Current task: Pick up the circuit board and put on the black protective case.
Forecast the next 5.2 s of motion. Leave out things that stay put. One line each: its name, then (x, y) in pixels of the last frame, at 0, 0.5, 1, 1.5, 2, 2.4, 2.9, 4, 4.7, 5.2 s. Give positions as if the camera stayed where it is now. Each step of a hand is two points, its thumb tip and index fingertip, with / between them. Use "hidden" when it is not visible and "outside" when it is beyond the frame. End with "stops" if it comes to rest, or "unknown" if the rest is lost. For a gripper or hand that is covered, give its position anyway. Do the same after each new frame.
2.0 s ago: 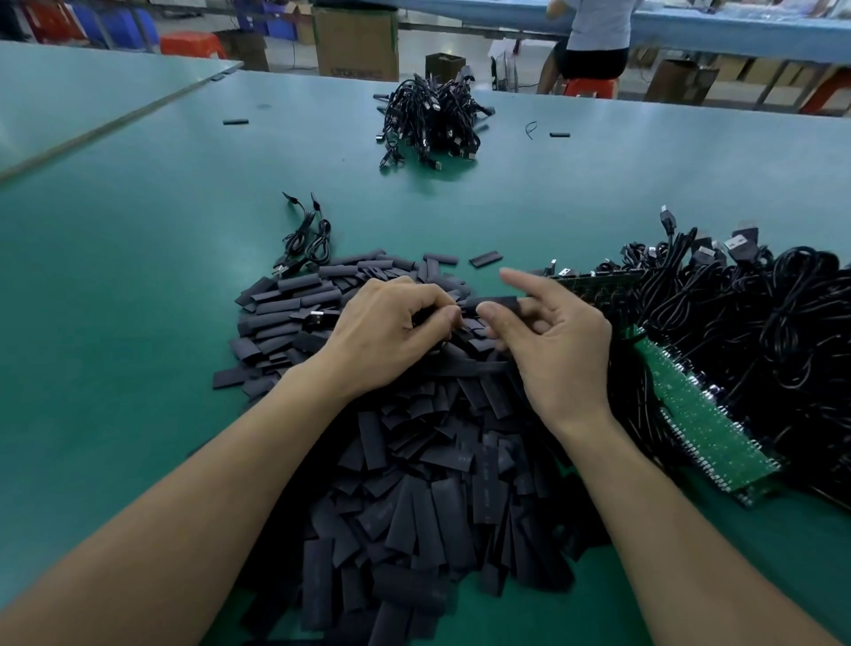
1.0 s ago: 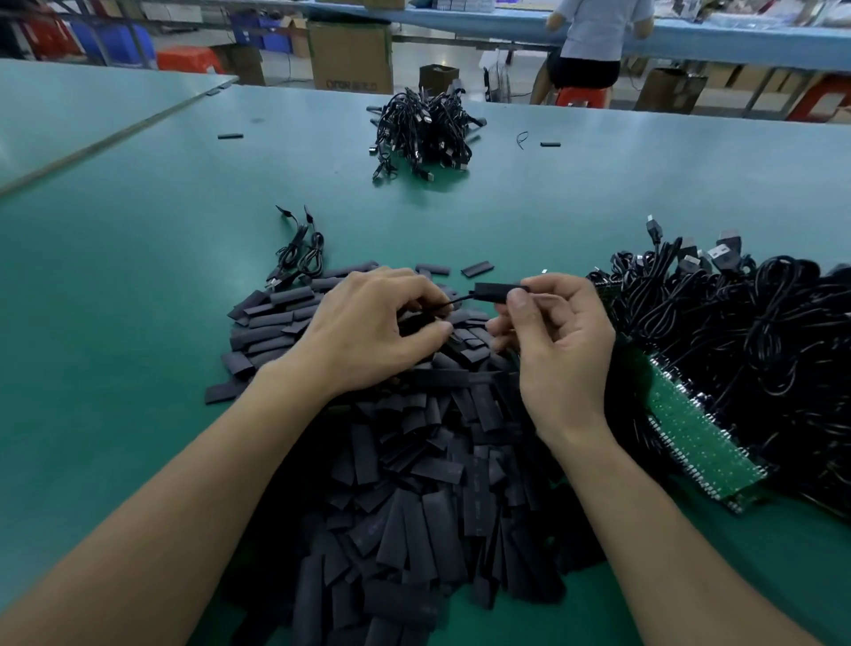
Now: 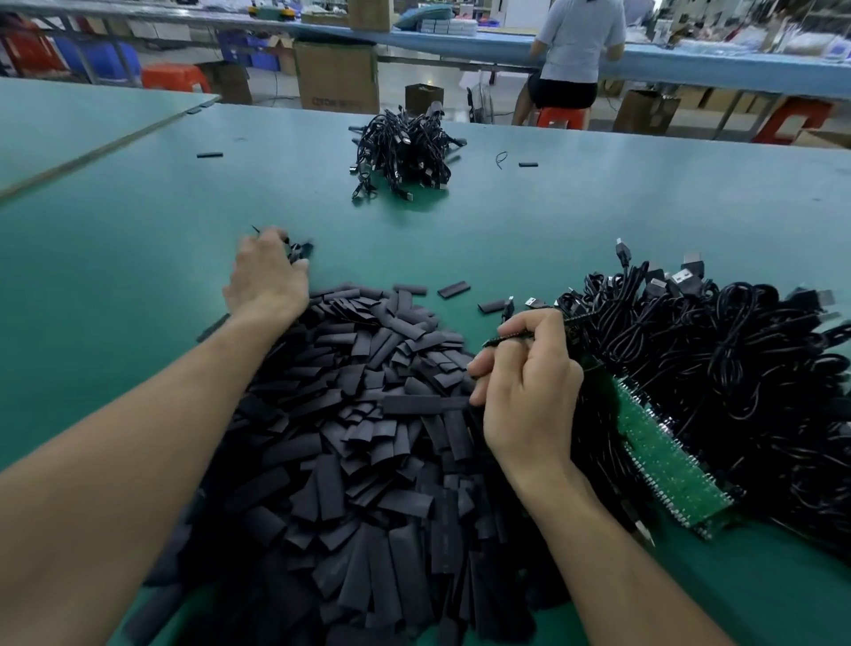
small circuit board with black cable: (298, 250) (282, 275) stops
strip of circuit boards with cables: (569, 330) (503, 334) (522, 326) (511, 335) (495, 345) (545, 305) (531, 329) stops
small circuit board with black cable: hidden hidden (497, 318) (490, 332) (488, 340) (425, 245) (410, 190) (441, 323) (432, 300) (431, 297)
black protective sleeve: hidden hidden hidden hidden hidden hidden (467, 363) (486, 330) (490, 348) (460, 368)
left hand: (303, 258)/(283, 237) (468, 353)/(492, 333) (489, 330)/(487, 325) (488, 341)/(486, 336) (482, 346)/(481, 341) (428, 249)/(432, 249) (388, 208)/(403, 175) (425, 321)/(424, 322) (417, 303)/(419, 306) (415, 298)/(417, 300)
right hand: (514, 340)/(499, 335) (510, 330)/(484, 319) (510, 321)/(509, 312) (511, 335)/(494, 331) (511, 336)/(492, 341) (520, 320)/(535, 272) (450, 349)/(466, 352) (464, 329)/(471, 305) (449, 338)/(454, 329) (437, 359)/(444, 349)

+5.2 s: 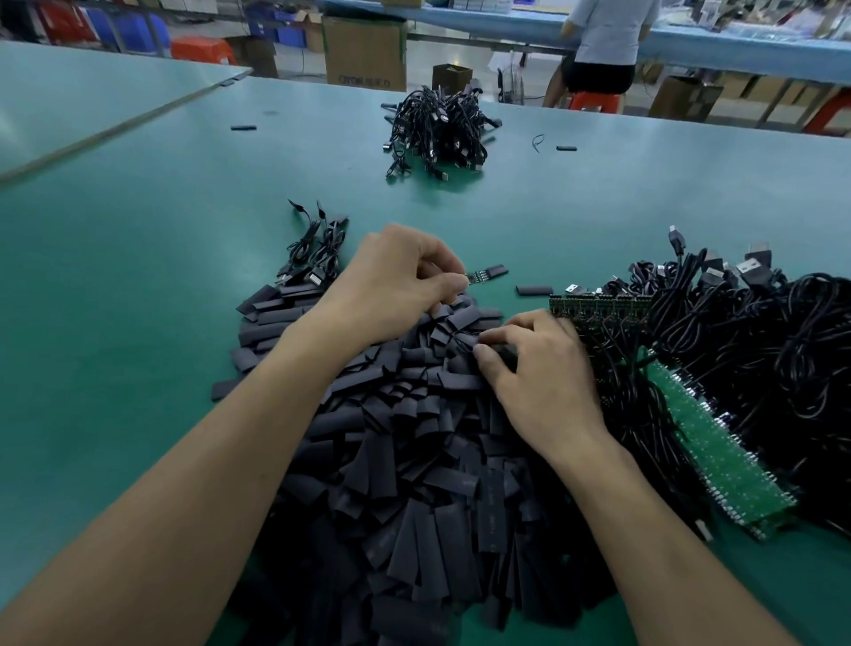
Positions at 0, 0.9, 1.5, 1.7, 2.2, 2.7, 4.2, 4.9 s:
small circuit board with black cable: (477, 277) (477, 287) (477, 288) (477, 291) (476, 292) (480, 296) (483, 322) (487, 321)
black protective sleeve: hidden hidden (453, 349) (458, 348) (483, 357) (520, 318) (520, 338) (523, 331)
left hand: (461, 278)/(463, 279) (464, 286)/(463, 284) (463, 290)/(463, 287) (464, 292)/(463, 290) (463, 292)/(462, 289) (466, 299)/(467, 291) (479, 323)/(473, 306) (483, 323)/(464, 345)
right hand: (478, 342)/(483, 332) (477, 342)/(487, 341) (468, 355)/(451, 324) (476, 348)/(465, 341) (470, 361)/(466, 340) (496, 318)/(513, 286) (484, 330)/(489, 304) (489, 325)/(496, 302)

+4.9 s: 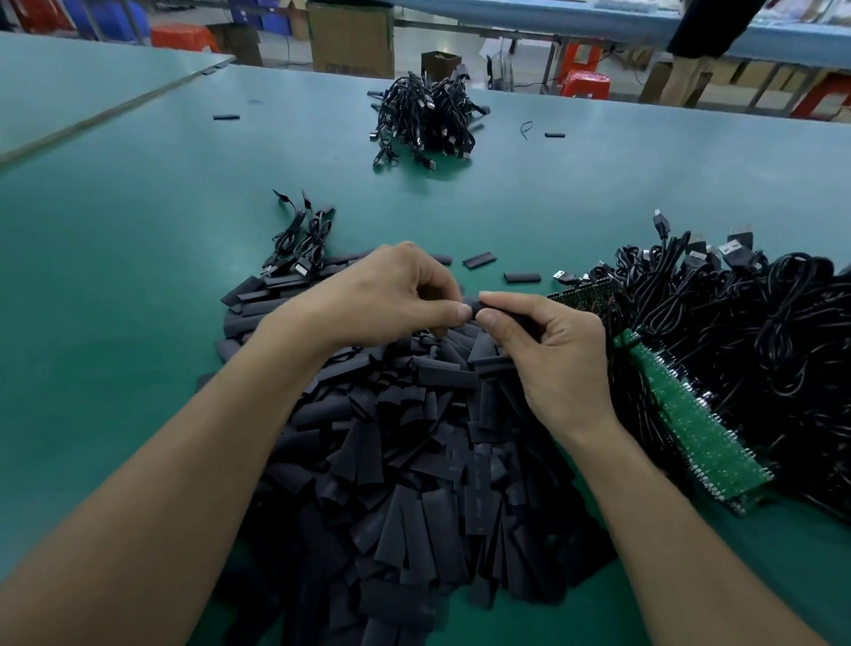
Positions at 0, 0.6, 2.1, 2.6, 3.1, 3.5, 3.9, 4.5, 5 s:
strip of circuit boards with cables: (582, 296) (582, 296) (620, 287) (560, 286) (563, 295) (555, 303) (548, 309) (559, 317) (578, 298)
small circuit board with black cable: (473, 308) (488, 291) hidden hidden hidden hidden hidden hidden hidden
black protective sleeve: (509, 317) (508, 282) hidden hidden hidden hidden hidden hidden hidden
small circuit board with black cable: hidden hidden hidden hidden (529, 299) (524, 303) (523, 305) (546, 309) (374, 96)
left hand: (469, 310)/(451, 332) (480, 294)/(470, 322) (386, 245)/(389, 215) (512, 322)/(510, 297) (520, 305)/(518, 300) (515, 311)/(520, 311) (515, 311)/(520, 312) (528, 323)/(534, 321) (370, 113)/(383, 107)
right hand: (476, 312)/(482, 288) (506, 287)/(528, 258) (524, 290)/(527, 285) (526, 299)/(532, 258) (548, 307)/(538, 285) (541, 309)/(527, 292) (548, 305)/(530, 299) (556, 303)/(545, 300) (514, 304)/(497, 283)

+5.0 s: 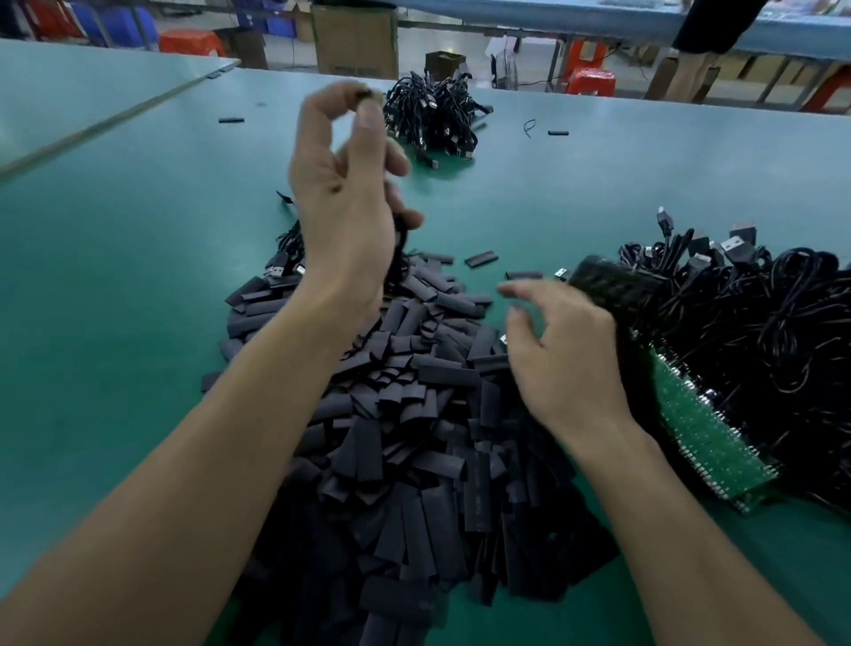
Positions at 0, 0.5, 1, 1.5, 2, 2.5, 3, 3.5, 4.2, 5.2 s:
small circuit board with black cable: (371, 96) (363, 126) (434, 176) (460, 242) (467, 279) (482, 275) (488, 278) (474, 286) (479, 294) (498, 288)
black protective sleeve: hidden hidden hidden (451, 327) (508, 293) (526, 295) (536, 297) (526, 303) (514, 309) (526, 282)
left hand: (368, 113)/(380, 107) (350, 140)/(350, 86) (415, 186)/(426, 175) (444, 237)/(446, 236) (449, 266)/(450, 275) (458, 264)/(458, 274) (469, 268)/(467, 282) (452, 278)/(454, 286) (468, 290)/(472, 296) (475, 295)/(475, 319)
right hand: (514, 302)/(497, 281) (433, 372)/(442, 361) (397, 409)/(410, 366) (469, 308)/(457, 308) (492, 298)/(505, 262) (504, 288)/(512, 270) (511, 284)/(517, 271) (493, 294)/(505, 273) (482, 306)/(490, 278) (512, 285)/(544, 246)

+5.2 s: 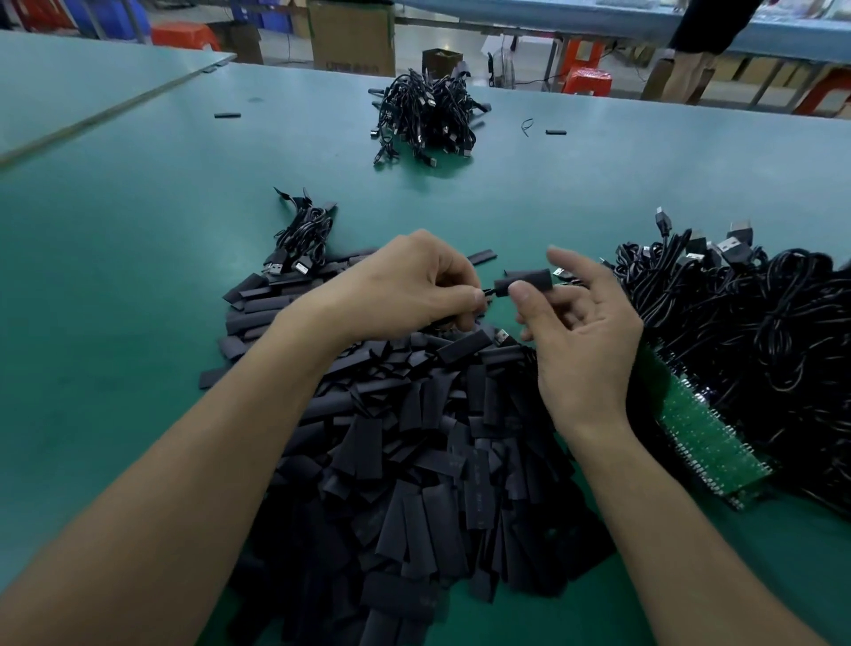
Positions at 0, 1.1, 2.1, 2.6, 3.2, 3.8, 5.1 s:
strip of circuit boards with cables: (586, 288) (586, 288) (554, 296) (549, 282) (544, 298) (543, 307) (590, 291)
small circuit board with black cable: (500, 286) (476, 238) (344, 232) stops
black protective sleeve: (528, 281) (504, 233) (342, 206) stops
small circuit board with black cable: hidden hidden hidden (521, 288) (531, 298) (528, 304) (399, 123)
left hand: (475, 293)/(476, 317) (443, 283)/(447, 255) (509, 314)/(518, 283) (524, 299)/(514, 297) (530, 307)/(521, 301) (527, 308)/(512, 313) (387, 142)/(401, 114)
right hand: (512, 283)/(545, 245) (547, 277)/(566, 235) (544, 299)/(540, 289) (544, 284)/(532, 270) (560, 288)/(545, 292) (554, 290)/(540, 297) (488, 300)/(469, 266)

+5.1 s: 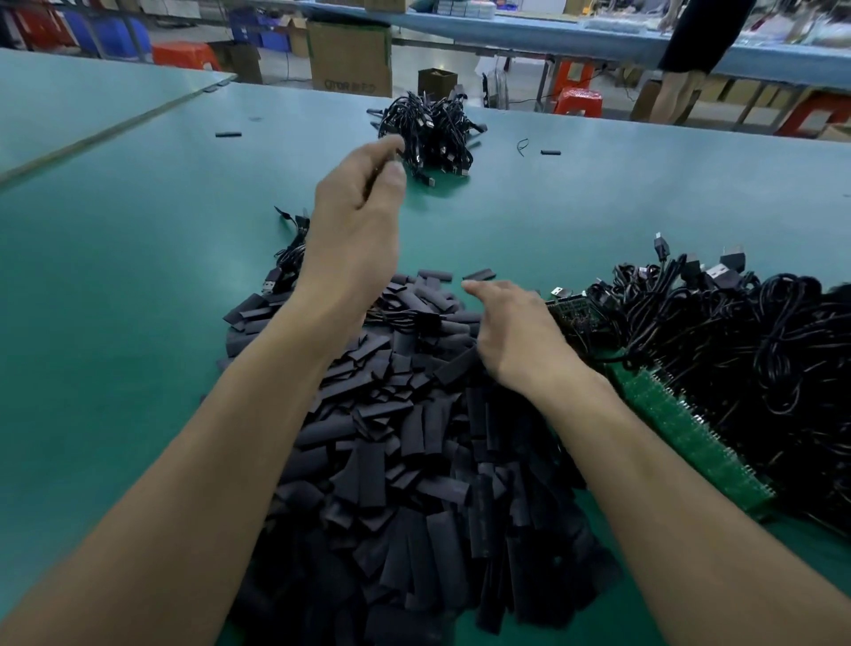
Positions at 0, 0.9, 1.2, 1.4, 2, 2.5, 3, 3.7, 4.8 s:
small circuit board with black cable: (400, 151) (460, 283) (475, 293) (479, 294) (478, 305) (478, 319) (482, 314) (482, 322) (490, 304)
black protective sleeve: hidden (515, 297) (527, 305) (529, 309) (519, 314) (513, 326) (518, 319) (517, 323) (509, 292)
left hand: (389, 169)/(403, 141) (445, 292)/(442, 287) (456, 304)/(453, 299) (462, 306)/(459, 303) (460, 307)/(465, 305) (472, 313)/(470, 307) (474, 308)/(464, 322) (476, 317)/(468, 328) (480, 316)/(480, 323)
right hand: (487, 320)/(467, 286) (513, 298)/(497, 276) (506, 297)/(510, 278) (507, 298)/(507, 284) (494, 311)/(500, 281) (486, 322)/(480, 304) (498, 315)/(496, 297) (496, 316)/(494, 301) (505, 310)/(528, 265)

